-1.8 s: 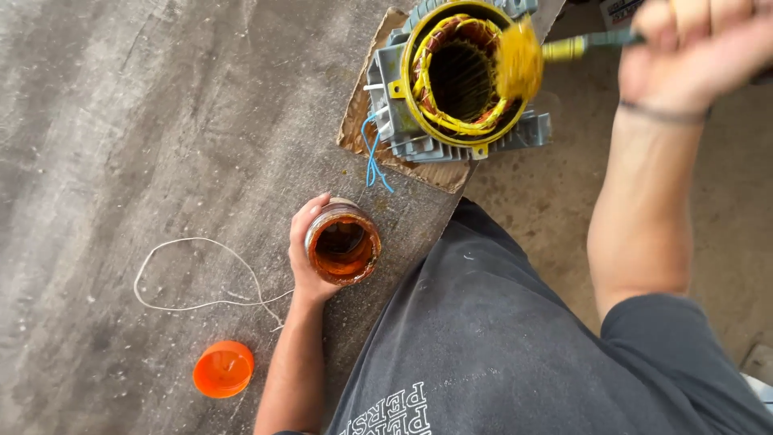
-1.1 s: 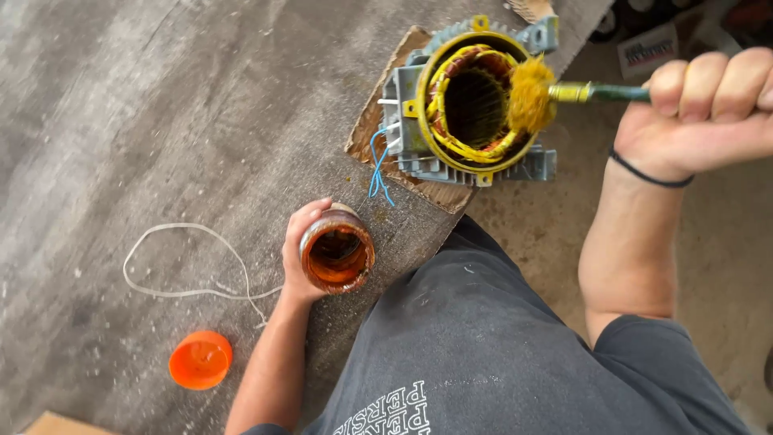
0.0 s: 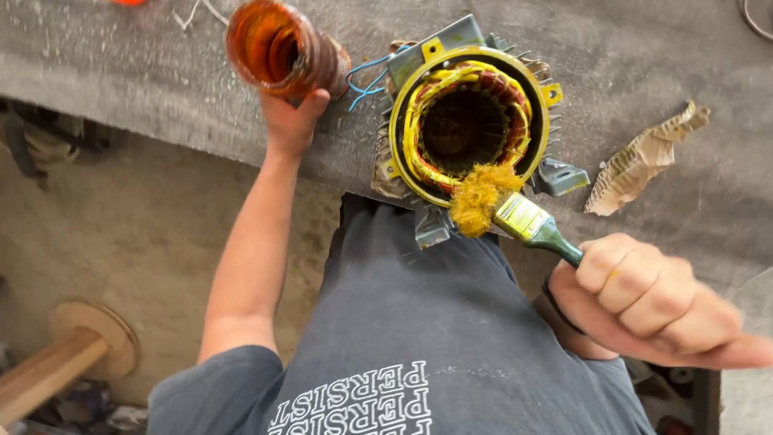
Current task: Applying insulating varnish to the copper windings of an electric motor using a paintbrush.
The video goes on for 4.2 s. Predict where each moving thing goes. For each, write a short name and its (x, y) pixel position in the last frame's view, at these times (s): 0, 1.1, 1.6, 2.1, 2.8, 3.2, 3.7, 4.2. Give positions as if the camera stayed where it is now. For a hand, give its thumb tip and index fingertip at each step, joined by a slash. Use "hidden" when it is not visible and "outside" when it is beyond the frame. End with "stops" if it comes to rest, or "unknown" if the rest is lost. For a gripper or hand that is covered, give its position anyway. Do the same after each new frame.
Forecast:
green-handled paintbrush: (534, 227) (442, 151) (460, 135) (456, 144) (445, 33) (436, 106) (497, 162) (492, 152)
amber varnish jar: (285, 52) (311, 39) (326, 19) (327, 15) (334, 15) (335, 15) (331, 15) (345, 24)
left hand: (325, 91)/(300, 50) (335, 95)/(300, 20) (326, 70)/outside (323, 67)/outside (336, 71)/outside (335, 72)/outside (325, 70)/outside (337, 76)/outside
right hand: (772, 357)/(663, 343) (616, 184)/(624, 206) (488, 216)/(558, 262) (468, 203)/(500, 223) (495, 106)/(465, 174) (531, 157)/(492, 190) (507, 233)/(513, 252) (477, 187)/(517, 204)

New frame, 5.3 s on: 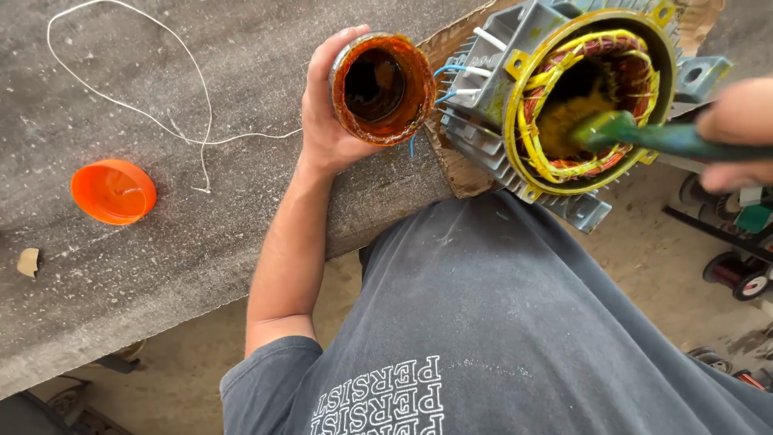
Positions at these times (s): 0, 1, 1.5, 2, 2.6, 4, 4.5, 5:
green-handled paintbrush: (622, 130) (591, 102) hidden hidden (583, 110) hidden (687, 127) (647, 140)
amber varnish jar: (380, 89) (371, 87) (363, 90) (347, 97) (329, 101) (332, 81) (318, 76) (320, 91)
left hand: (403, 132)/(348, 35) (399, 131)/(345, 34) (391, 134)/(350, 36) (350, 61)/(352, 36) (329, 60)/(335, 39) (386, 126)/(370, 40) (384, 123)/(373, 43) (365, 135)/(328, 70)
right hand: (678, 172)/(694, 139) (645, 98)/(623, 93) (583, 88)/(593, 126) (607, 94)/(635, 119) (570, 110)/(656, 141) (595, 125)/(631, 162) (681, 144)/(689, 165) (756, 191)/(742, 190)

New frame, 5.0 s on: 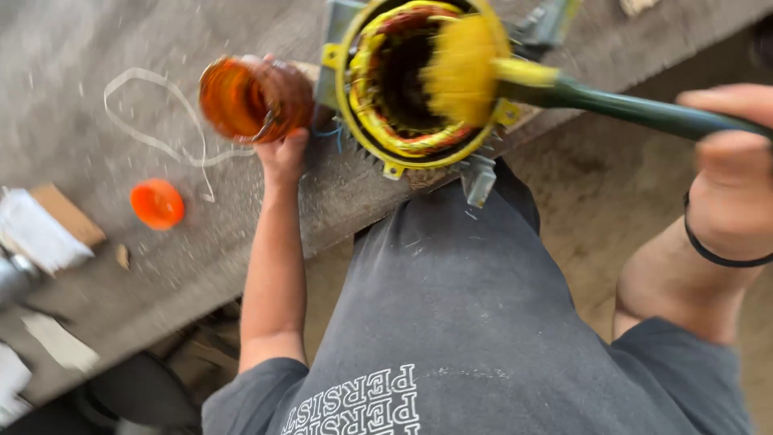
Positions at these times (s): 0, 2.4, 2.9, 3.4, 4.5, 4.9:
green-handled paintbrush: (562, 89) (537, 35) (443, 67) (429, 71) hidden hidden
amber varnish jar: (256, 99) (326, 90) (304, 78) (293, 78) (254, 130) (199, 161)
left hand: (304, 131)/(266, 81) (342, 103)/(309, 93) (325, 105)/(270, 54) (306, 111)/(270, 56) (253, 89)/(248, 106) (229, 156)/(206, 126)
right hand: (704, 127)/(697, 130) (625, 47)/outside (455, 113)/(485, 94) (435, 87)/(470, 82) (379, 72)/(401, 97) (331, 80)/(348, 113)

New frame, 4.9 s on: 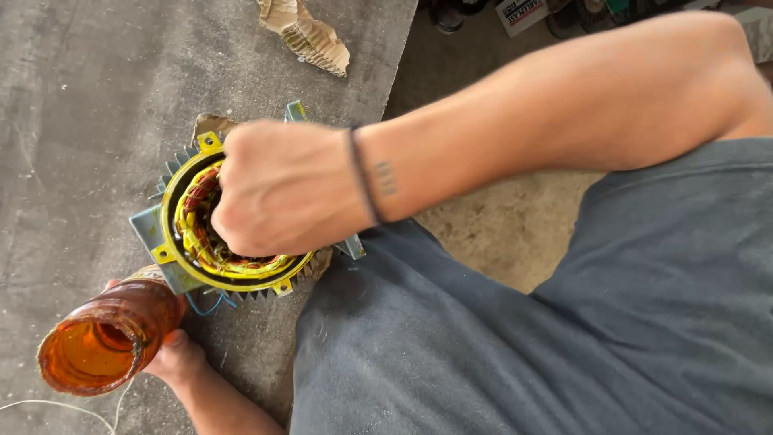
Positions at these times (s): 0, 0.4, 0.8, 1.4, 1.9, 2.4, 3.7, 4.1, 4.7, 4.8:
green-handled paintbrush: hidden hidden (320, 187) (315, 179) (384, 138) (466, 119) (487, 86) (535, 94) (452, 131) (472, 130)
amber varnish jar: (115, 336) (134, 227) (167, 226) (175, 229) (162, 235) (154, 234) (161, 210) (160, 211) (185, 267) (181, 241)
left hand: (150, 312)/(107, 294) (113, 215)/(125, 196) (218, 236)/(172, 205) (226, 241)/(172, 201) (226, 249)/(156, 196) (221, 247)/(143, 190) (228, 226)/(148, 176) (226, 232)/(157, 185) (232, 272)/(179, 226) (252, 249)/(206, 213)
right hand: (254, 197)/(283, 218) (348, 162)/(370, 186) (342, 189)/(354, 190) (330, 192)/(358, 179) (449, 163)/(459, 167) (562, 122)/(538, 140) (524, 94)/(498, 81) (599, 78)/(594, 98) (535, 31)/(514, 50) (555, 27)/(533, 52)

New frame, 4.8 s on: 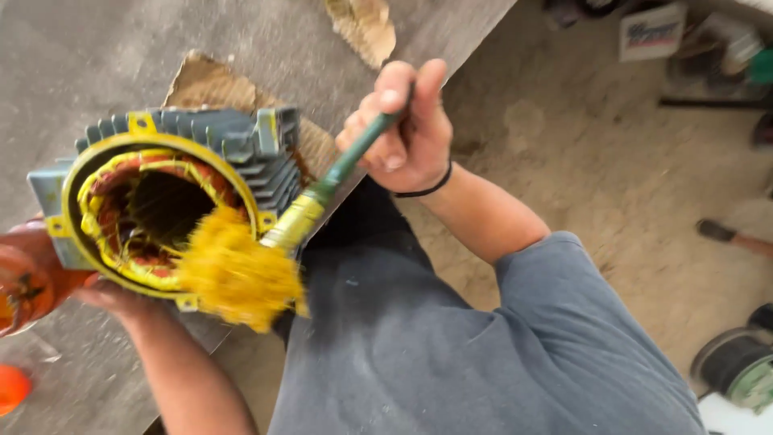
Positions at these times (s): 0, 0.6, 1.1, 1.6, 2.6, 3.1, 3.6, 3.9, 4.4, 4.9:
green-handled paintbrush: (316, 199) (450, 316) (451, 383) (493, 348) (380, 355) (305, 326) (282, 296) (285, 305) outside outside
amber varnish jar: (34, 275) (48, 291) (105, 317) (105, 317) (105, 317) (105, 317) (93, 315) (117, 342) (106, 375) (109, 375)
left hand: (146, 273)/(102, 232) (118, 255)/(92, 233) (131, 269)/(47, 272) (274, 342)/(206, 328) (260, 337)/(206, 313) (127, 306)/(42, 277) (151, 330)/(33, 287) (158, 343)/(67, 312) (125, 379)/(79, 339) (127, 375)/(70, 343)
right hand: (434, 77)/(389, 113) (512, 319)/(492, 315) (508, 378)/(491, 379) (483, 359)/(482, 355) (384, 392)/(377, 357) (313, 366)/(314, 330) (305, 347)/(310, 316) (320, 359)/(323, 326) outside outside

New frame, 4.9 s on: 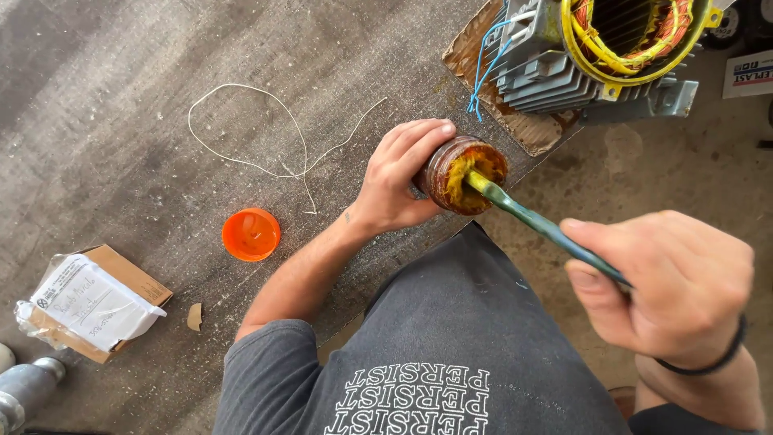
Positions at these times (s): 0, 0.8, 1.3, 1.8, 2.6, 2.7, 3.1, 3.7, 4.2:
green-handled paintbrush: (519, 210) (443, 161) (274, 39) (332, 12) (298, 32) stops
amber varnish jar: (461, 174) (425, 145) (283, 43) (355, 36) (319, 49) stops
electric motor stator with copper windings: (606, 46) (606, 46) (606, 46) (606, 46) (606, 46) (606, 46) (616, 18) (636, 0) outside
left hand: (457, 188)/(451, 130) (444, 178)/(411, 102) (326, 81)/(238, 31) (373, 52)/(350, 16) (445, 176)/(373, 84) (463, 164)/(391, 34) (518, 93)/outside (522, 86)/outside outside
right hand: (581, 264)/(571, 227) (587, 216)/(584, 211) (542, 218)/(537, 203) (537, 205)/(540, 194) (614, 132)/(670, 87) (650, 131)/(705, 61) (616, 126)/outside (636, 56)/outside outside

